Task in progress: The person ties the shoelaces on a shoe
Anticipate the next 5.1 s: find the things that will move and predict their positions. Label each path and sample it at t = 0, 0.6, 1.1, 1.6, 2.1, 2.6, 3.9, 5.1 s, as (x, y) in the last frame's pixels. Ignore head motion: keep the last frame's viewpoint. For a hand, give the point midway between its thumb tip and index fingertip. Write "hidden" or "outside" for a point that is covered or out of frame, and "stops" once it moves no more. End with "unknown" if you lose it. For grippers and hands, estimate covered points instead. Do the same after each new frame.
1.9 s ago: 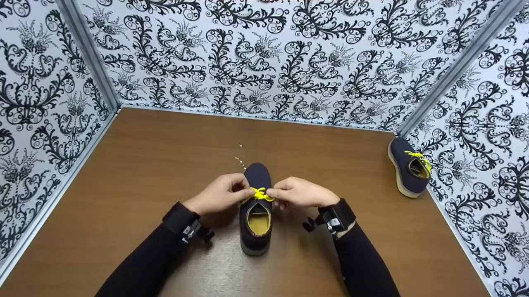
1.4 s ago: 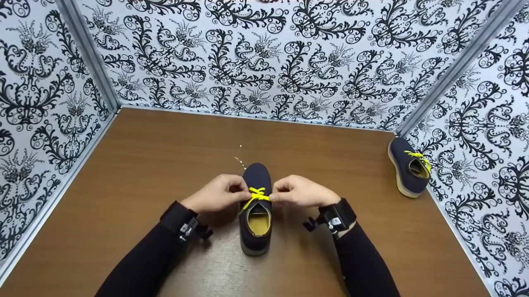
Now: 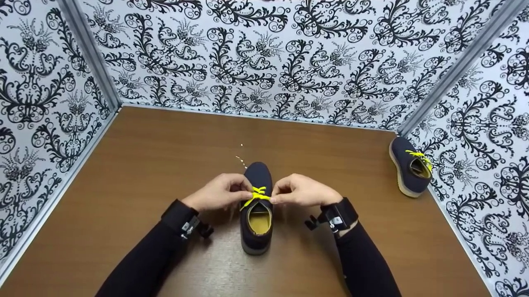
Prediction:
left hand: (254, 198) (250, 204) (246, 203) (244, 200) (243, 200) (249, 206) (241, 214) (253, 200)
right hand: (274, 205) (275, 204) (278, 204) (279, 206) (280, 207) (276, 210) (285, 209) (277, 205)

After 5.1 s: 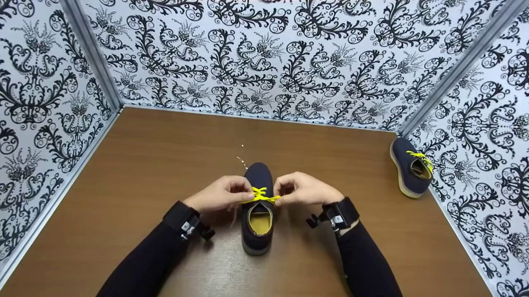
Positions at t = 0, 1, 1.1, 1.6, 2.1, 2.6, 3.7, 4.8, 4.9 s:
navy shoe with yellow laces: (258, 209) (258, 209) (258, 209) (258, 209) (258, 209) (258, 210) (258, 186) (260, 147) (261, 146)
yellow shoelace: (260, 196) (259, 196) (259, 196) (259, 197) (259, 197) (257, 196) (259, 173) (262, 134) (262, 133)
left hand: (254, 201) (249, 201) (248, 201) (248, 202) (248, 197) (242, 215) (253, 192) (258, 147) (258, 148)
right hand: (278, 205) (280, 207) (280, 208) (283, 209) (277, 205) (278, 214) (268, 194) (268, 150) (267, 150)

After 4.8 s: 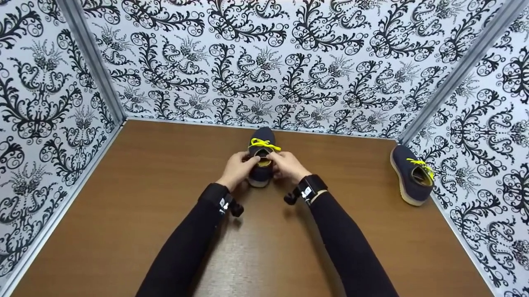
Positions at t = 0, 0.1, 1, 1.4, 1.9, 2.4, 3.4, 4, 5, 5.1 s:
left hand: (259, 157) (259, 158) (264, 160) (263, 159) (258, 148) (290, 149) (338, 182) (358, 203) (352, 198) (351, 197)
right hand: (268, 160) (268, 160) (267, 153) (267, 153) (280, 149) (317, 149) (407, 167) (438, 184) (426, 186) (426, 187)

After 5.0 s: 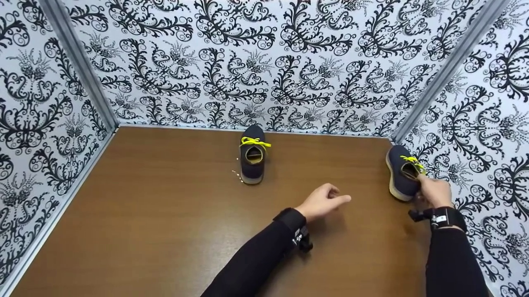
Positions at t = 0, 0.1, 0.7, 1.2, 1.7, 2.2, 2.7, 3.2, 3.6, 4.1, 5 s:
navy shoe with yellow laces: (404, 172) (404, 172) (383, 173) (344, 180) (323, 189) (301, 201) (284, 213) (270, 222) (265, 229) stops
yellow shoelace: (412, 162) (413, 161) (392, 161) (351, 168) (330, 177) (306, 188) (288, 199) (272, 208) (268, 216) stops
left hand: (345, 197) (344, 197) (336, 192) (330, 184) (317, 188) (295, 201) (278, 216) (264, 225) (259, 232) (258, 234) (256, 225)
right hand: (419, 184) (420, 184) (399, 183) (358, 190) (334, 198) (314, 209) (301, 222) (287, 232) (283, 238) stops

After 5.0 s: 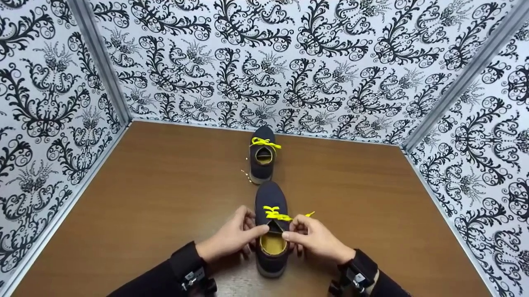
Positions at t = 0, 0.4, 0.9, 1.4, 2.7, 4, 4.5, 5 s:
left hand: (263, 225) (269, 223) (272, 223) (266, 229) (226, 186) (256, 218) (234, 201) (217, 197)
right hand: (289, 238) (288, 229) (283, 225) (279, 221) (301, 207) (290, 216) (302, 206) (313, 199)

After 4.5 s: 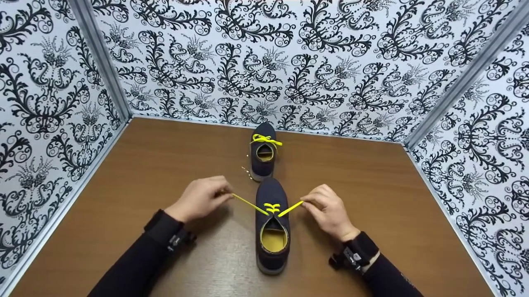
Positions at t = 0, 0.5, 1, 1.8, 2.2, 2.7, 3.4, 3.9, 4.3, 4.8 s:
left hand: (235, 198) (218, 194) (223, 197) (269, 217) (270, 217) (267, 202) (266, 176) (274, 174) (276, 176) (285, 187)
right hand: (303, 204) (315, 196) (303, 209) (286, 217) (281, 219) (287, 204) (293, 185) (291, 174) stops

